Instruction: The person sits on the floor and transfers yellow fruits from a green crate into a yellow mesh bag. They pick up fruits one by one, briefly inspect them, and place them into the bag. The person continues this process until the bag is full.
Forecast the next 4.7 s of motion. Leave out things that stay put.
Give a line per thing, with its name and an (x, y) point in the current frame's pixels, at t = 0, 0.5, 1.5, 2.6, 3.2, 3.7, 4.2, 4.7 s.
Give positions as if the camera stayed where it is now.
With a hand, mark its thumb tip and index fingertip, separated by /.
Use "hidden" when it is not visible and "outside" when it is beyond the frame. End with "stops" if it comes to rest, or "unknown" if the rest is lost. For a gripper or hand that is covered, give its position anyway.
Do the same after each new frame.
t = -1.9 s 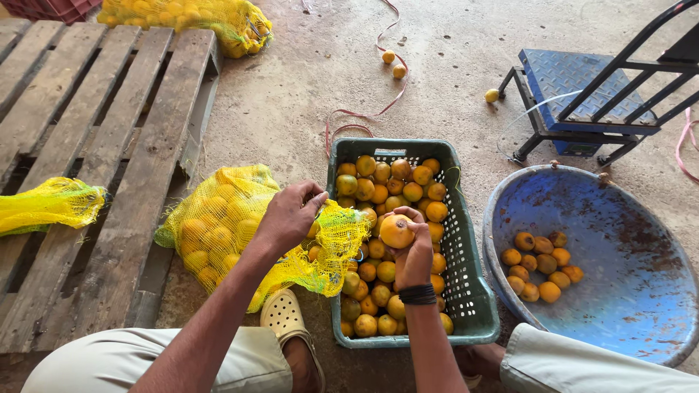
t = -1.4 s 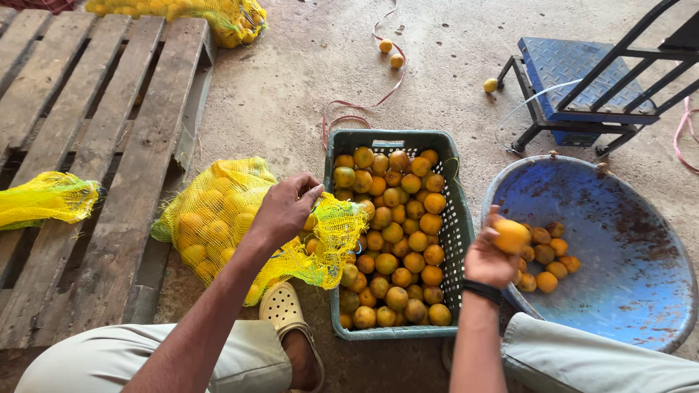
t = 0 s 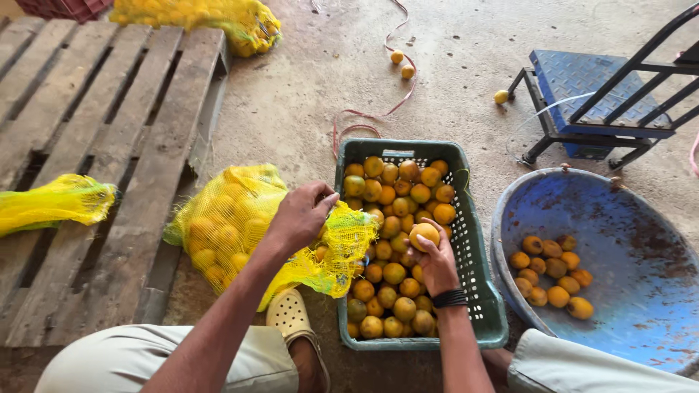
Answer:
yellow-orange fruit: (424, 236) (404, 229) (267, 327) hidden hidden hidden hidden hidden
yellow-orange fruit: hidden hidden hidden hidden hidden (412, 231) (384, 225) (362, 233)
right hand: (420, 234)/(420, 217) (424, 213)/(397, 215) (288, 297)/(265, 314) (401, 233)/(417, 218) (424, 261)/(425, 239) (428, 224)/(413, 215) (404, 216)/(384, 208) (380, 216)/(345, 240)

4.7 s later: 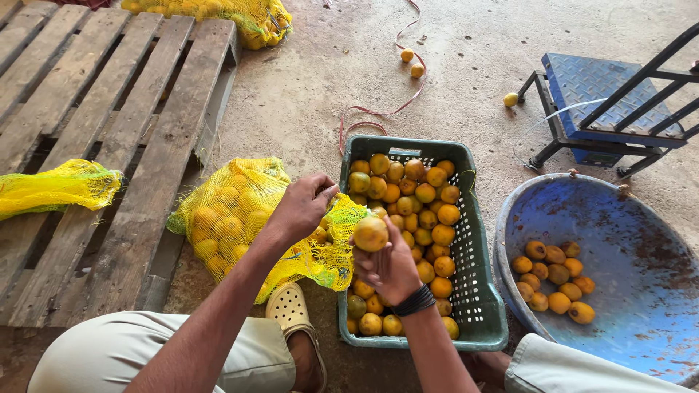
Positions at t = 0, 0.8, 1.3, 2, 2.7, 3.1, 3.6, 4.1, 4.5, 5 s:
yellow mesh bag of fruit: (251, 222) (253, 224) (254, 222) (253, 222) (260, 226) (258, 220) (257, 217) (258, 216) (259, 219) (259, 209)
yellow-orange fruit: hidden hidden hidden (399, 251) (411, 236) (383, 239) (375, 225) (369, 234) hidden hidden
left hand: (335, 189)/(333, 194) (332, 188)/(331, 192) (327, 185)/(324, 188) (337, 183)/(334, 187) (342, 179)/(347, 181) (348, 168)/(353, 171) (345, 172)/(348, 175) (351, 178)/(352, 180) (356, 186)/(358, 188) (347, 167)/(351, 167)
right hand: (389, 217)/(353, 239) (376, 262)/(380, 260) (372, 335)/(377, 320) (404, 238)/(385, 232) (411, 230)/(399, 229) (376, 238)/(372, 234) (375, 212)/(358, 213) (362, 224)/(349, 223) (357, 197)/(342, 200) (397, 230)/(394, 230)

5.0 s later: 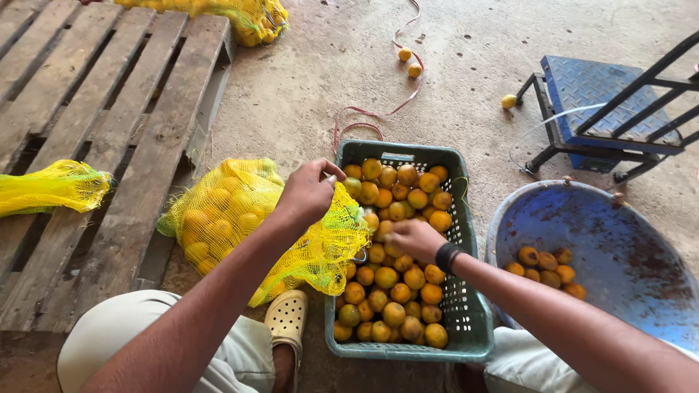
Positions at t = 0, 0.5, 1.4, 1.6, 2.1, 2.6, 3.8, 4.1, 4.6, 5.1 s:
yellow mesh bag of fruit: (246, 223) (246, 228) (242, 233) (241, 234) (239, 234) (237, 232) (238, 233) (239, 234) stops
yellow-orange fruit: hidden hidden (407, 239) (392, 246) (358, 250) hidden hidden hidden hidden hidden
right hand: (389, 238)/(387, 238) (430, 292)/(434, 266) (424, 231)/(395, 226) (410, 228)/(378, 237) (375, 237)/(349, 250) (386, 252)/(383, 258) (366, 300)/(354, 283) (365, 318)/(350, 299) (416, 256)/(403, 228) (411, 255)/(400, 220)

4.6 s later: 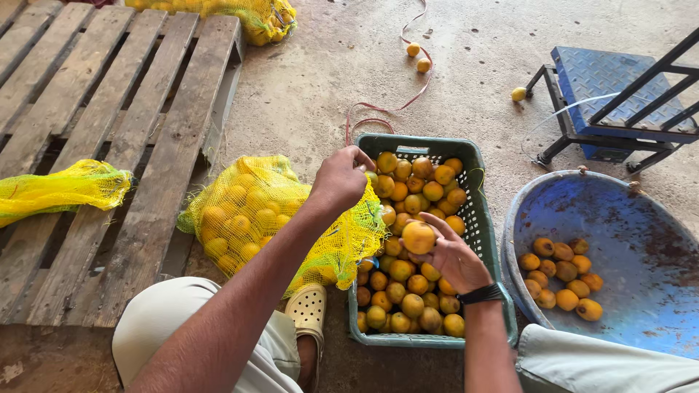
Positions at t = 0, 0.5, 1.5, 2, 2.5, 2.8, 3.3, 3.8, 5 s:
yellow-orange fruit: (418, 237) (436, 237) (425, 223) hidden hidden hidden hidden hidden hidden
greenish-yellow fruit: hidden hidden hidden hidden hidden hidden (399, 249) (404, 215) (600, 292)
left hand: (365, 167)/(369, 168) (365, 168)/(367, 169) (365, 166)/(368, 166) (356, 161)/(366, 163) (352, 161)/(364, 158) (354, 155)/(366, 153) (354, 159)/(367, 152) (352, 159)/(364, 153) (356, 159)/(364, 158)
right hand: (436, 241)/(421, 214) (436, 236)/(422, 203) (428, 217)/(427, 199) (399, 215)/(376, 210) (366, 297)/(364, 281) (385, 325)/(364, 306) (414, 247)/(401, 234) (418, 210)/(401, 197) (389, 267)/(387, 256)

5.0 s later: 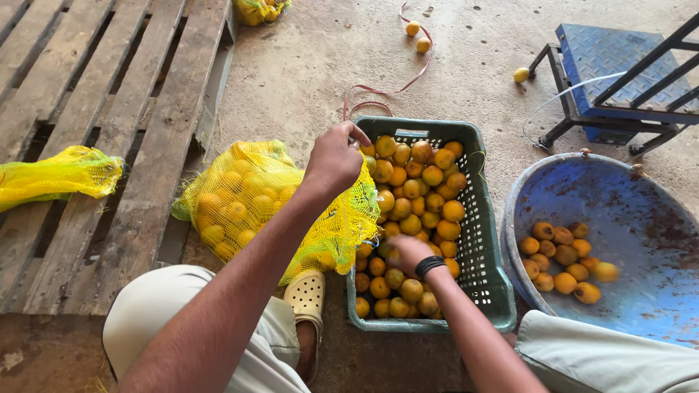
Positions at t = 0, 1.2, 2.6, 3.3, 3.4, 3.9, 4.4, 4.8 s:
brownish-yellow fruit: hidden (377, 207) (455, 208) (570, 297) stops
left hand: (354, 148)/(363, 147) (356, 148)/(360, 148) (355, 150)/(358, 147) (352, 151)/(354, 148) (349, 153)/(355, 145) (344, 152)/(349, 145) stops
right hand: (389, 258)/(388, 247) (375, 216)/(392, 196) (472, 212)/(461, 193) (415, 302)/(397, 288) (418, 299)/(403, 287) (417, 228)/(385, 206) (403, 208)/(384, 209) (387, 214)/(385, 202)

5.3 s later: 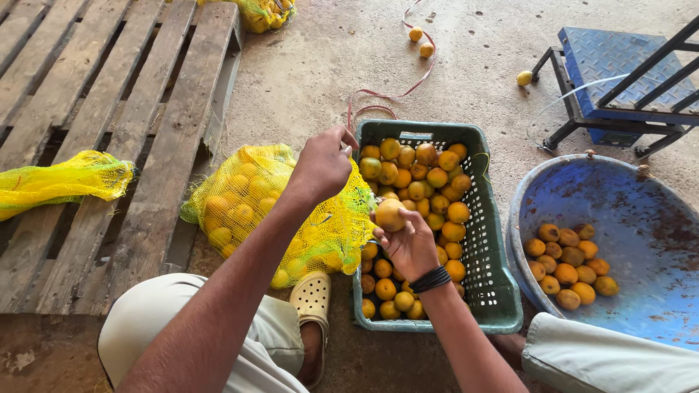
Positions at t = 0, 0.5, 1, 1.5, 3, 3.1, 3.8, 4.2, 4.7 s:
dull yellow fruit: (391, 215) (393, 218) (377, 220) hidden hidden hidden hidden hidden hidden
yellow-orange fruit: hidden hidden hidden hidden (410, 228) (414, 223) (404, 202) (457, 204) (601, 310)
left hand: (349, 151)/(351, 147) (349, 152)/(351, 147) (350, 150)/(352, 146) (351, 155)/(354, 156) (347, 156)/(354, 158) (349, 155)/(354, 157) (353, 161)/(357, 162) stops
right hand: (406, 206)/(382, 202) (409, 206)/(378, 210) (392, 218)/(370, 199) (415, 192)/(368, 193) (424, 222)/(403, 216) (425, 214)/(403, 211) (401, 215)/(409, 173) (453, 203)/(463, 190) (433, 226)/(426, 222)

